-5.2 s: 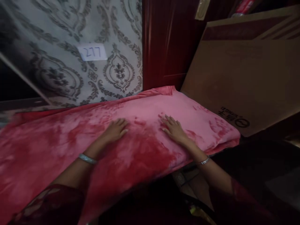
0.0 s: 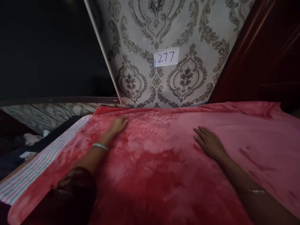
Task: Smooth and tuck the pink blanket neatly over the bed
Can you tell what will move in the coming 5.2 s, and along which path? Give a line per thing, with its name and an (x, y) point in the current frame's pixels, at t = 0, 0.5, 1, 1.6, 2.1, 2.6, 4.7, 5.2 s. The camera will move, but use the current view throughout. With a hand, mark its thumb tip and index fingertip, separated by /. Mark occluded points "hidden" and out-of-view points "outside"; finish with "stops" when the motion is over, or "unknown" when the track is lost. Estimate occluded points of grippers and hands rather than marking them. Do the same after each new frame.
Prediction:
pink plush blanket: (174, 153) (176, 151) (181, 151) (178, 152) (181, 158) (186, 162) (177, 152) (179, 153)
left hand: (135, 121)/(135, 117) (143, 120)/(142, 116) (94, 132)/(90, 129) (126, 149)/(125, 139) (79, 151)/(76, 146) (186, 159)/(185, 144) (131, 125)/(126, 121) (211, 160)/(204, 141)
right hand: (195, 136)/(194, 130) (195, 136)/(193, 130) (196, 136)/(194, 130) (197, 136)/(195, 130) (196, 135)/(194, 130) (206, 154)/(203, 143) (195, 137)/(194, 129) (207, 131)/(199, 127)

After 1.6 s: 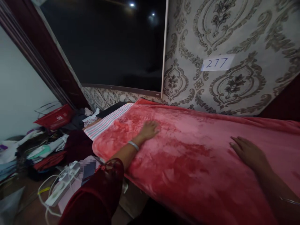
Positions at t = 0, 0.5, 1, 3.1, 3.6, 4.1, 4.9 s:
pink plush blanket: (206, 150) (209, 154) (213, 159) (204, 151) (207, 151) (211, 156) (200, 153)
left hand: (158, 131)/(158, 125) (127, 122)/(124, 119) (216, 155)/(217, 143) (164, 116)/(160, 112) (246, 164)/(242, 148) (198, 143)/(198, 132) (197, 142)/(195, 130)
right hand: (232, 143)/(231, 138) (231, 141)/(231, 137) (240, 159)/(239, 150) (231, 143)/(231, 136) (248, 140)/(238, 135) (246, 139)/(236, 141) (216, 150)/(217, 139)

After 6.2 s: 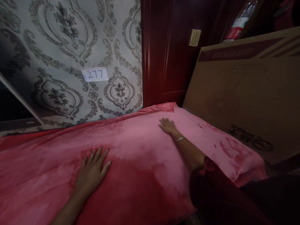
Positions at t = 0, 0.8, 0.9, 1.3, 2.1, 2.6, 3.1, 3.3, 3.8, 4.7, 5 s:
pink plush blanket: (120, 153) (119, 167) (122, 167) (126, 160) (126, 164) (127, 163) (125, 164) (122, 163) (125, 167) (115, 172) (112, 172)
left hand: (108, 162)/(106, 151) (109, 163)/(107, 151) (110, 164)/(110, 152) (138, 156)/(139, 144) outside/(165, 205) (60, 160)/(51, 159) (170, 217)/(174, 190) outside (95, 175)/(94, 160) (96, 175)/(99, 159) (96, 174)/(101, 156)
right hand: (159, 125)/(159, 120) (150, 137)/(150, 129) (142, 143)/(142, 134) (144, 143)/(143, 136) (144, 143)/(143, 138) (144, 144)/(143, 138) (155, 132)/(152, 130) (154, 132)/(151, 131) (151, 137)/(149, 135) (178, 169)/(175, 155) (167, 180)/(165, 162)

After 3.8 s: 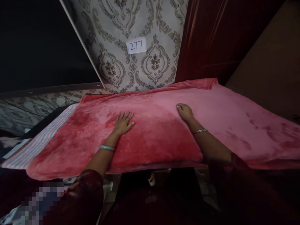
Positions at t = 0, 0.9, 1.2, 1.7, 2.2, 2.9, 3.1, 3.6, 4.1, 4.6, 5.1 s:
pink plush blanket: (152, 124) (146, 123) (145, 123) (148, 119) (148, 117) (145, 122) (146, 122) (151, 123) (153, 124) stops
right hand: (178, 106)/(175, 106) (199, 131)/(199, 122) (186, 136)/(187, 126) (203, 127)/(206, 118) (271, 127)/(293, 130) (204, 119)/(208, 112) (199, 115)/(203, 109) (169, 114)/(170, 108) stops

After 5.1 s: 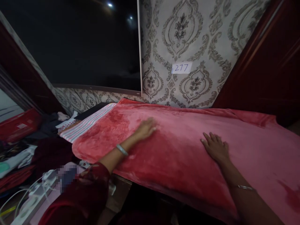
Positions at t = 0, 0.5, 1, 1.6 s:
left hand: (155, 130)/(154, 125) (188, 183)/(196, 170) (149, 137)/(146, 130) (175, 167)/(179, 170)

